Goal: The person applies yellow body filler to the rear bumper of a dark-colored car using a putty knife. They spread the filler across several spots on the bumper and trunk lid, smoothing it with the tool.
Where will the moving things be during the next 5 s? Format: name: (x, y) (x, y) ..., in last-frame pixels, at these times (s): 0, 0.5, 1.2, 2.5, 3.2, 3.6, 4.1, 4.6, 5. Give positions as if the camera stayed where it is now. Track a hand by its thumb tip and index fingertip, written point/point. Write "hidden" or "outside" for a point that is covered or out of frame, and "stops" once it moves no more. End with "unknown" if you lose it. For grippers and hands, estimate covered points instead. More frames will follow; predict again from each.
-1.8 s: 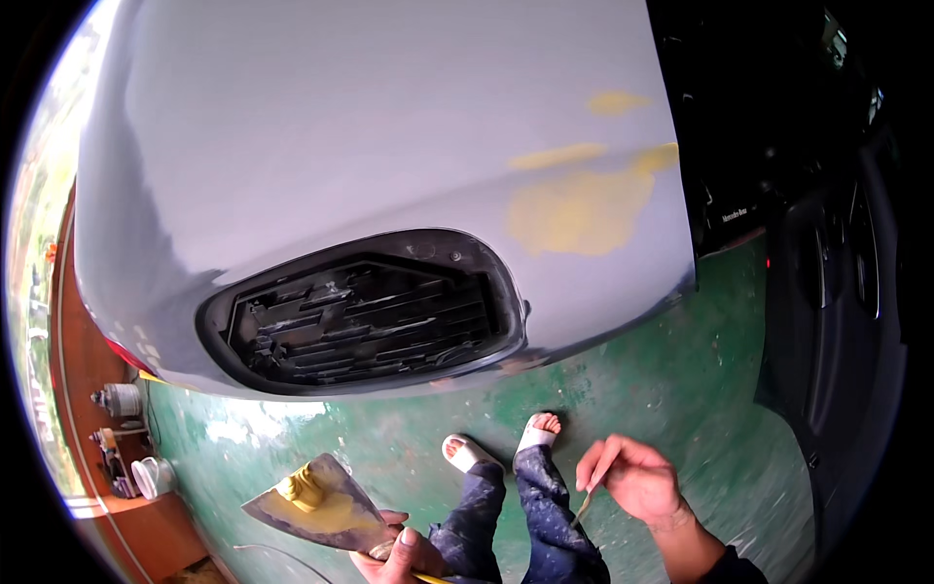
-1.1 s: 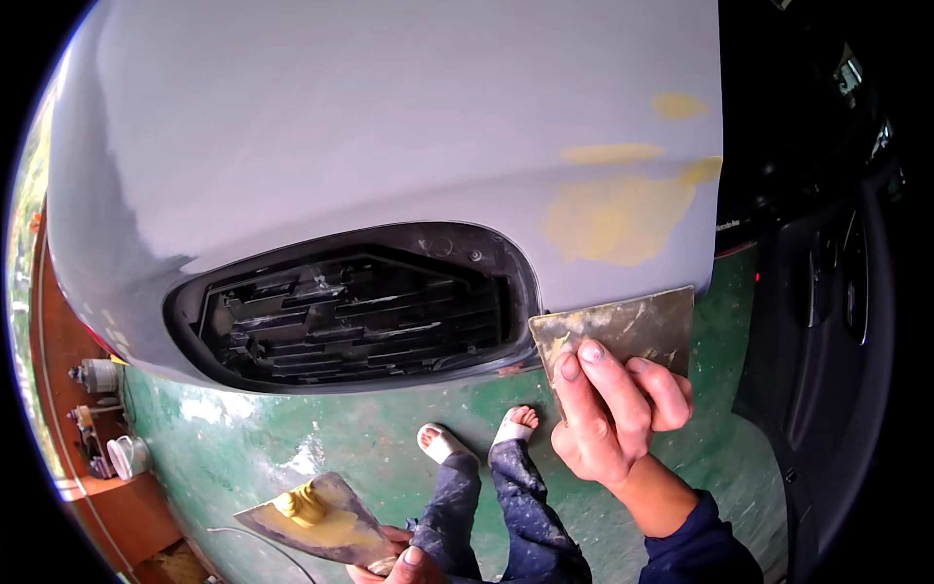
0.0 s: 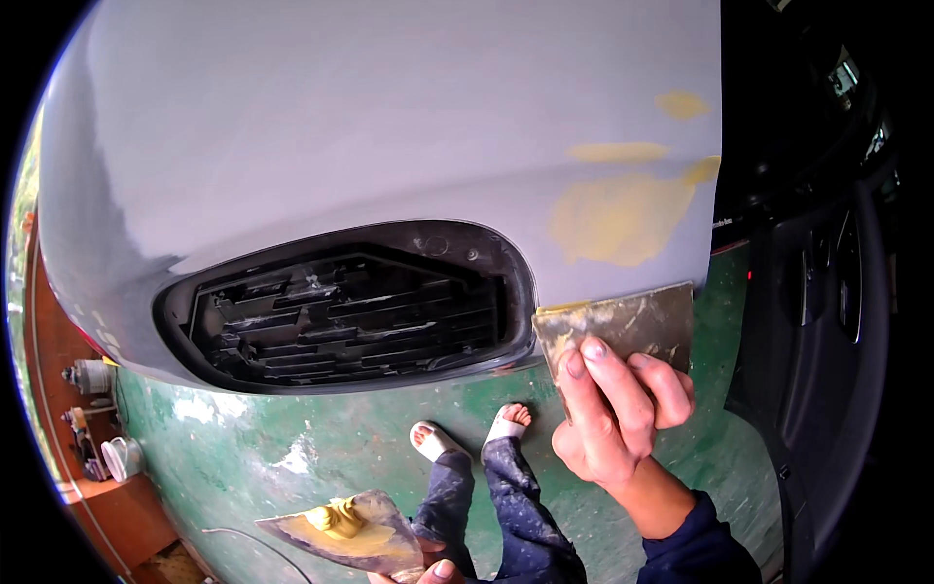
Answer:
wide putty knife with yellow handle: (358, 537) (383, 530) (408, 529) (406, 547) (403, 545) (401, 546) (407, 551) (409, 552) (408, 565)
rectangular metal filler spreader: (617, 339) (593, 369) (641, 354) (625, 334) (626, 331) (622, 353) (610, 357) (609, 357) (643, 403)
left hand: (434, 565)/outside (451, 561)/(454, 577) (437, 545)/(461, 540) (412, 572)/(439, 571) (419, 566)/(442, 568) (418, 571)/(438, 574) (422, 568)/(439, 573) (430, 573)/(442, 579) outside
right hand: (571, 380)/(566, 365) (574, 416)/(564, 400) (606, 395)/(600, 379) (579, 379)/(571, 362) (581, 373)/(572, 359) (580, 394)/(575, 380) (573, 391)/(560, 384) (561, 390)/(556, 381) (663, 430)/(672, 395)

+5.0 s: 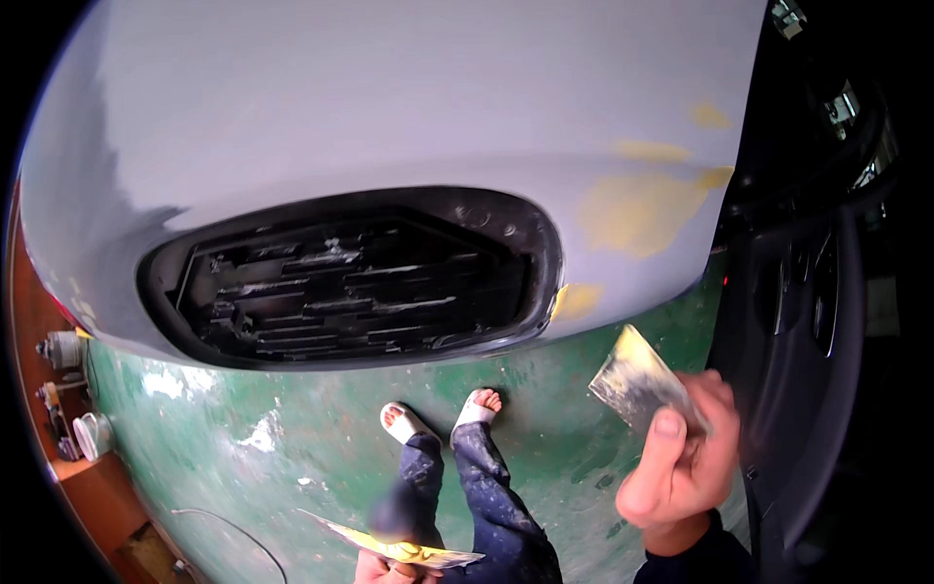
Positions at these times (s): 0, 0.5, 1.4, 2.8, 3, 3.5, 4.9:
rectangular metal filler spreader: (645, 387) (621, 345) (627, 314) (628, 314) (614, 333) (625, 318) (627, 323)
left hand: (417, 573)/(426, 577) outside/(428, 554) (410, 579)/(432, 557) (408, 567)/(434, 556) (404, 570)/(432, 550) (404, 574)/(434, 559) outside/(422, 553)
right hand: (663, 413)/(672, 380) (649, 350)/(645, 322) (585, 346)/(571, 335) (582, 343)/(572, 332) (544, 367)/(546, 352) (576, 351)/(569, 335) (580, 355)/(574, 344)

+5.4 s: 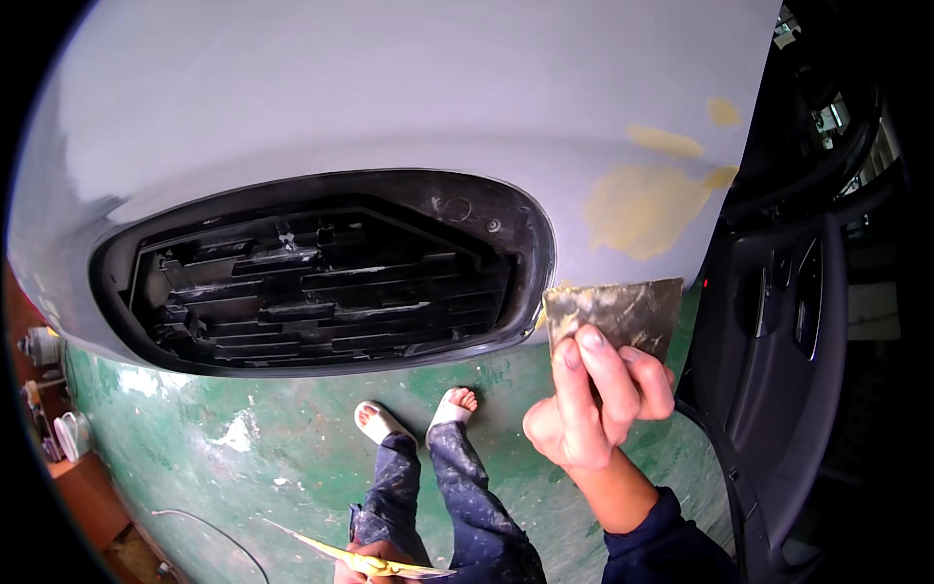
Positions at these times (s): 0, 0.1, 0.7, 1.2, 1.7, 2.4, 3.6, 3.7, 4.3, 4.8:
wide putty knife with yellow handle: (365, 565) (365, 564) (411, 479) (424, 477) (355, 492) (354, 495) (354, 495) (353, 495) (348, 499) (348, 509)
rectangular metal filler spreader: (611, 324) (609, 326) (563, 478) (554, 462) (609, 327) (599, 343) (609, 336) (600, 350) (589, 364) (623, 359)
left hand: outside/(397, 567) outside/(401, 568) (461, 528)/(467, 521) (492, 545)/(493, 513) (428, 558)/(412, 525) (418, 560)/(411, 529) (416, 559)/(409, 526) (417, 559)/(406, 525) (408, 564)/(402, 531) (406, 569)/(405, 536)
right hand: (568, 362)/(560, 347) (556, 355)/(548, 346) (503, 559)/(519, 549) (509, 526)/(496, 523) (557, 361)/(546, 350) (550, 378)/(542, 368) (558, 368)/(548, 355) (555, 379)/(548, 368) (561, 404)/(554, 395) (673, 362)/(665, 327)

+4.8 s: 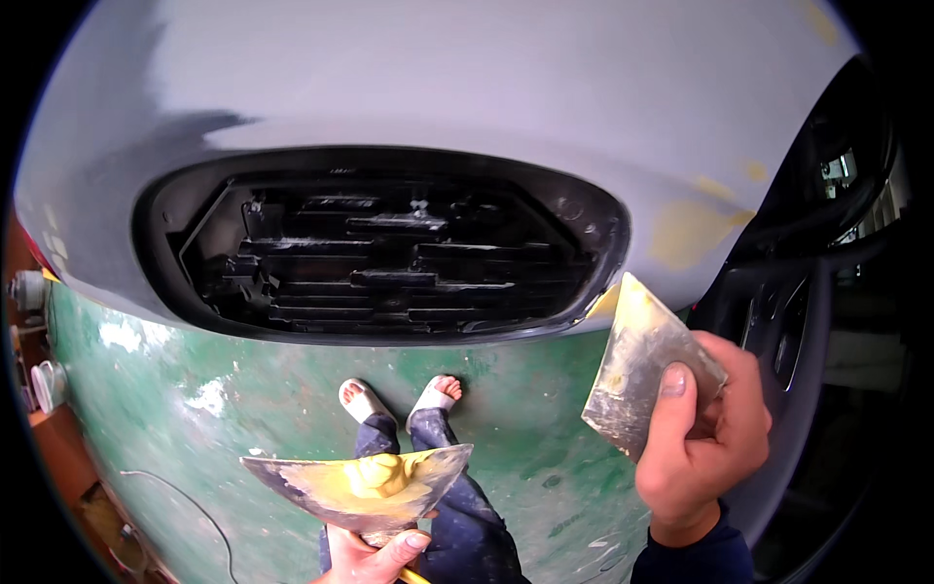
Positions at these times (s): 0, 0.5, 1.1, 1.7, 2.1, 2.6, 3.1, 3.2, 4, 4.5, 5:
wide putty knife with yellow handle: (365, 492) (358, 494) (360, 498) (462, 510) (515, 533) (549, 538) (495, 496) (492, 507) (546, 544) (530, 493) (527, 439)
rectangular metal filler spreader: (647, 365) (635, 373) (596, 442) (550, 525) (592, 511) (579, 493) (591, 495) (580, 511) (623, 524) (624, 444) (641, 440)
left hand: (423, 552)/(419, 519) (413, 548)/(409, 519) (400, 562)/(406, 535) (473, 538)/(479, 537) (495, 560)/(490, 557) (520, 556)/(513, 569) (489, 524)/(504, 532) (493, 542)/(508, 542) (534, 558)/(516, 567) (539, 529)/(533, 527) (568, 479)/(553, 461)
right hand: (687, 372)/(684, 343) (670, 374)/(663, 351) (622, 464)/(636, 437) (581, 533)/(579, 528) (616, 476)/(605, 490) (576, 457)/(575, 473) (614, 497)/(610, 490) (591, 503)/(588, 496) (605, 499)/(595, 514) (644, 425)/(632, 427) (622, 489)/(627, 484)

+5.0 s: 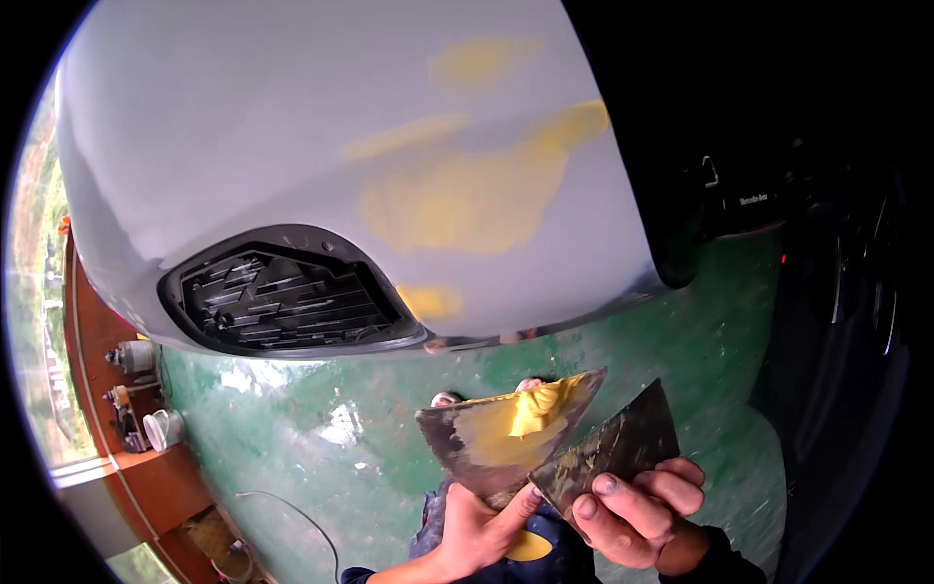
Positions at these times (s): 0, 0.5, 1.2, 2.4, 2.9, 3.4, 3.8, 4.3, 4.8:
wide putty knife with yellow handle: (504, 439) (495, 453) (381, 471) (369, 471) (379, 477) (393, 478) (403, 486) (402, 478) (407, 476)
rectangular metal filler spreader: (613, 453) (602, 440) (563, 358) (542, 349) (582, 355) (589, 323) (577, 322) (611, 370) (633, 335)
left hand: (544, 488)/(539, 466) (549, 507)/(543, 498) (451, 498)/(437, 490) (424, 524)/(409, 496) (421, 522)/(416, 503) (432, 520)/(430, 507) (442, 538)/(440, 521) (441, 527)/(440, 509) (448, 525)/(451, 508)
right hand: (582, 512)/(573, 507) (564, 492)/(551, 489) (521, 412)/(497, 399) (504, 390)/(488, 380) (545, 395)/(535, 382) (544, 368)/(532, 348) (516, 377)/(515, 354) (574, 419)/(558, 408) (578, 388)/(567, 379)

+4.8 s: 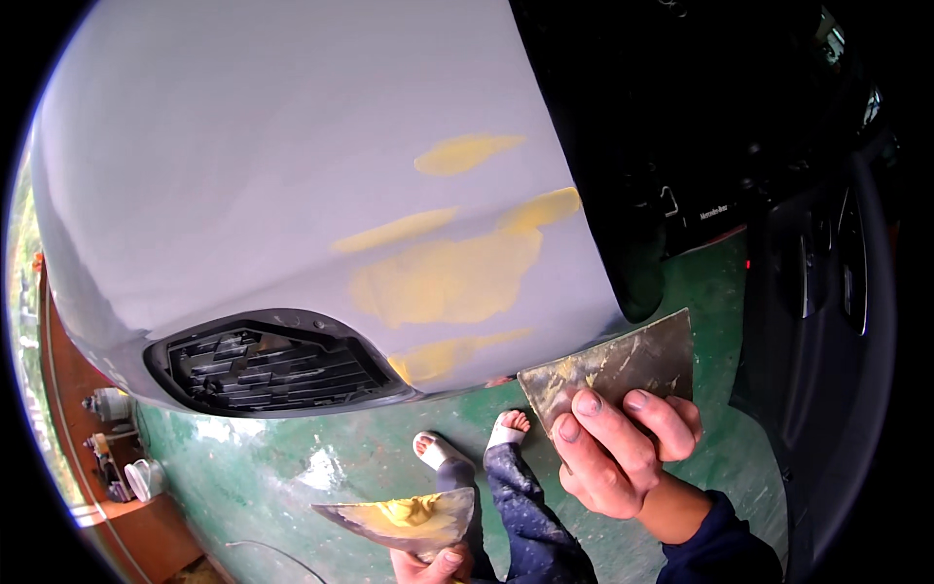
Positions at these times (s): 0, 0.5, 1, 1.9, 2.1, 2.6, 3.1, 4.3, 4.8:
wide putty knife with yellow handle: (409, 521) (404, 523) (397, 526) (392, 528) (391, 526) (391, 526) (390, 524) (358, 546) (301, 526)
rectangular metal filler spreader: (613, 375) (606, 365) (570, 286) (566, 273) (557, 278) (570, 274) (585, 282) (599, 447) hidden
left hand: (456, 561)/(456, 545) (456, 561)/(458, 557) (452, 561)/(454, 559) (445, 567)/(444, 554) (445, 565)/(442, 552) (442, 566)/(446, 569) (441, 564)/(446, 568) outside (341, 571)/(353, 574)
right hand: (567, 427)/(557, 421) (564, 419)/(552, 408) (517, 333)/(497, 335) (511, 328)/(495, 322) (511, 331)/(494, 321) (526, 325)/(508, 321) (531, 334)/(515, 328) (625, 498)/(608, 476) (444, 407)/(491, 409)

